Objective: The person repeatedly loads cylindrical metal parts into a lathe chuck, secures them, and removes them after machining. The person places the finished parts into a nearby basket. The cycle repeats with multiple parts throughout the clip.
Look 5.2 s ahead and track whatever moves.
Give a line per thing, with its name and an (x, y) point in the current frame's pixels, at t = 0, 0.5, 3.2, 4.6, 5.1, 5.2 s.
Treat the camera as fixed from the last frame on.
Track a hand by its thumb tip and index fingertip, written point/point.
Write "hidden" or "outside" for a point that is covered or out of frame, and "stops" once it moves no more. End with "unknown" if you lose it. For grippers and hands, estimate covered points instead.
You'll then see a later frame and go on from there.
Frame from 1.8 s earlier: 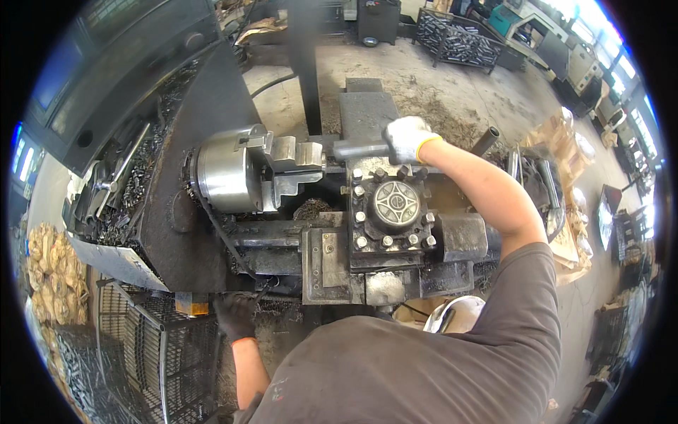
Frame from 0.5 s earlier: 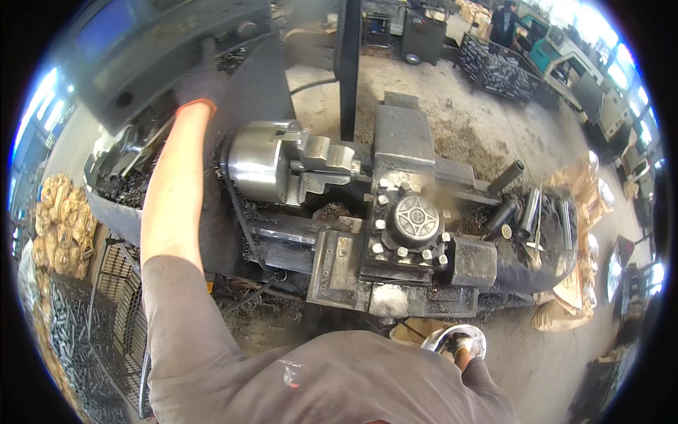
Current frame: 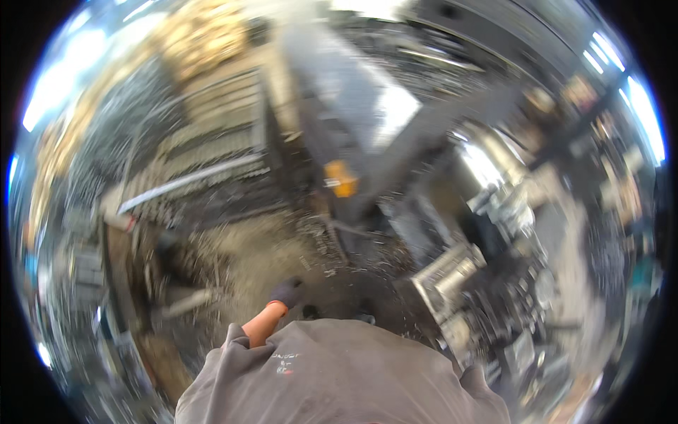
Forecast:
steel tube: hidden (135, 400) (135, 400) (135, 400) (127, 410) (122, 419)
left hand: (305, 286)/(300, 281) (251, 402)/(247, 404) outside/(264, 420) (180, 423)/(178, 423) (118, 402)/(122, 399) (113, 407)/(117, 404)
right hand: (455, 351)/(454, 352) (351, 272)/(355, 274) (119, 423)/(119, 423) (115, 373)/(114, 374) (102, 400)/(103, 411) (104, 408)/(104, 411)

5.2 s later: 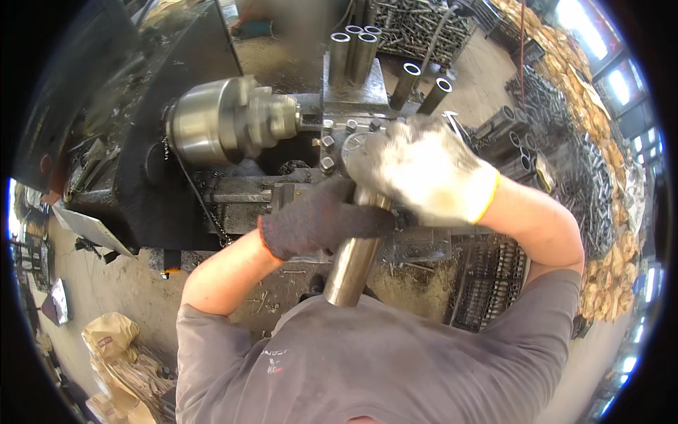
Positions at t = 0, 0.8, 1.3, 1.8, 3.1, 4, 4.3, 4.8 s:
steel tube: (355, 249) (336, 119) (311, 117) (308, 115) (308, 115) hidden hidden hidden
steel tube: (358, 122) (358, 122) (358, 122) (355, 115) (377, 252) outside outside outside
left hand: (382, 224)/(376, 200) (197, 272)/(203, 271) (160, 286)/(174, 288) (165, 282)/(174, 280) (295, 380)/(289, 377) outside/(397, 419) outside outside
right hand: (383, 169)/(375, 158) (369, 133)/(376, 121) (323, 130)/(324, 127) (368, 132)/(365, 122) (364, 252)/(365, 237) outside outside outside

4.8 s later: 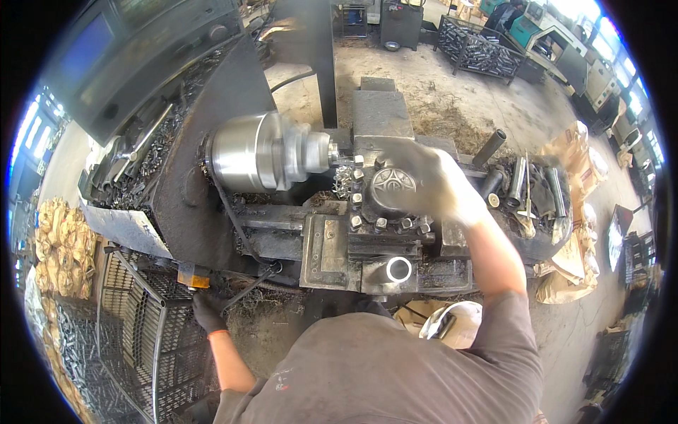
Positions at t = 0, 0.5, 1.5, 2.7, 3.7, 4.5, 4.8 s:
steel tube: (332, 152) (345, 150) (367, 149) hidden hidden hidden hidden
steel tube: (390, 272) (390, 272) (390, 272) (384, 265) (361, 158) (335, 150) (333, 150)
left hand: (207, 293)/(203, 292) (249, 316)/(251, 316) (272, 323)/(271, 323) (279, 317)/(276, 316) (245, 315)/(244, 315) (199, 297)/(201, 289) (186, 248)/(169, 237)
right hand: (389, 194)/(386, 151) (354, 149)/(345, 144) (379, 155)/(384, 154) (379, 269)/(379, 248) (390, 166)/(391, 162) (344, 147)/(333, 121) (508, 198)/(512, 186)

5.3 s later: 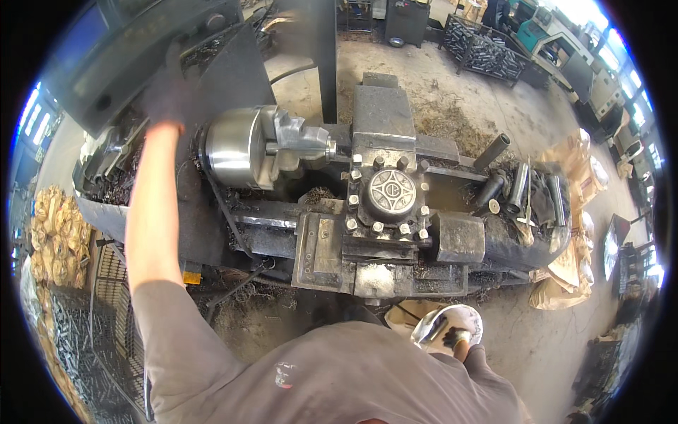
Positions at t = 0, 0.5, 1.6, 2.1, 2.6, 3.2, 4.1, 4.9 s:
steel tube: hidden hidden hidden hidden hidden hidden (150, 323) outside
steel tube: hidden hidden hidden hidden hidden hidden (154, 320) outside
left hand: (199, 71)/(181, 48) (278, 384)/(279, 384) outside outside outside (144, 384)/(145, 383) (151, 385)/(150, 383) outside
right hand: (450, 326)/(445, 328) (394, 303)/(393, 301) (224, 358)/(225, 357) (246, 370)/(243, 369) (190, 394)/(192, 393) (176, 331)/(174, 329) (153, 317)/(154, 314) outside

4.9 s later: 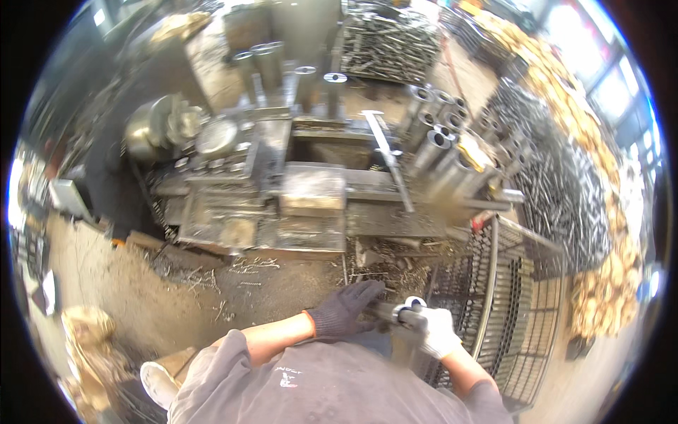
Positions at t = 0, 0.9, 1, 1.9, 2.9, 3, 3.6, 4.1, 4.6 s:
steel tube: (205, 121) (205, 121) (205, 121) (205, 121) (269, 126) (258, 126) stops
steel tube: (386, 312) (175, 174) (189, 189) (182, 191) (182, 191) (182, 191) (230, 108) (233, 127) (210, 125)
steel tube: (408, 307) (284, 78) (281, 77) (264, 72) stops
left hand: (375, 320)/(380, 292) (198, 181)/(193, 173) (202, 192)/(199, 182) (179, 167)/(169, 140) (198, 147)/(193, 125) (176, 189)/(172, 160) (180, 182)/(178, 178) (123, 271)/(132, 268) (136, 265)/(134, 270)
right hand: (396, 329)/(401, 320) (281, 69)/(281, 58) (280, 68)/(280, 57) (217, 100)/(219, 92) (305, 138)/(308, 128) (292, 126)/(298, 116) (261, 106)/(264, 100) (254, 139)/(261, 128) (228, 132)/(228, 120)

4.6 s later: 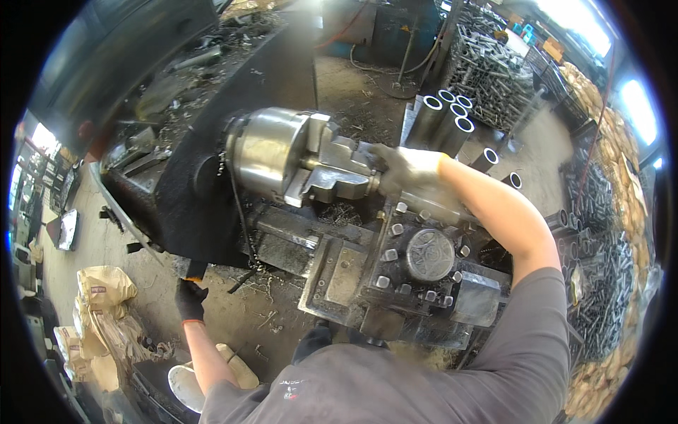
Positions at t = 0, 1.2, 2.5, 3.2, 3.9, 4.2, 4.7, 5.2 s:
steel tube: (429, 206) (400, 337) outside stops
left hand: (198, 280)/(194, 284) (265, 368)/(264, 365) outside outside outside unknown
right hand: (382, 188)/(376, 164) (382, 334)/(393, 317) outside unknown

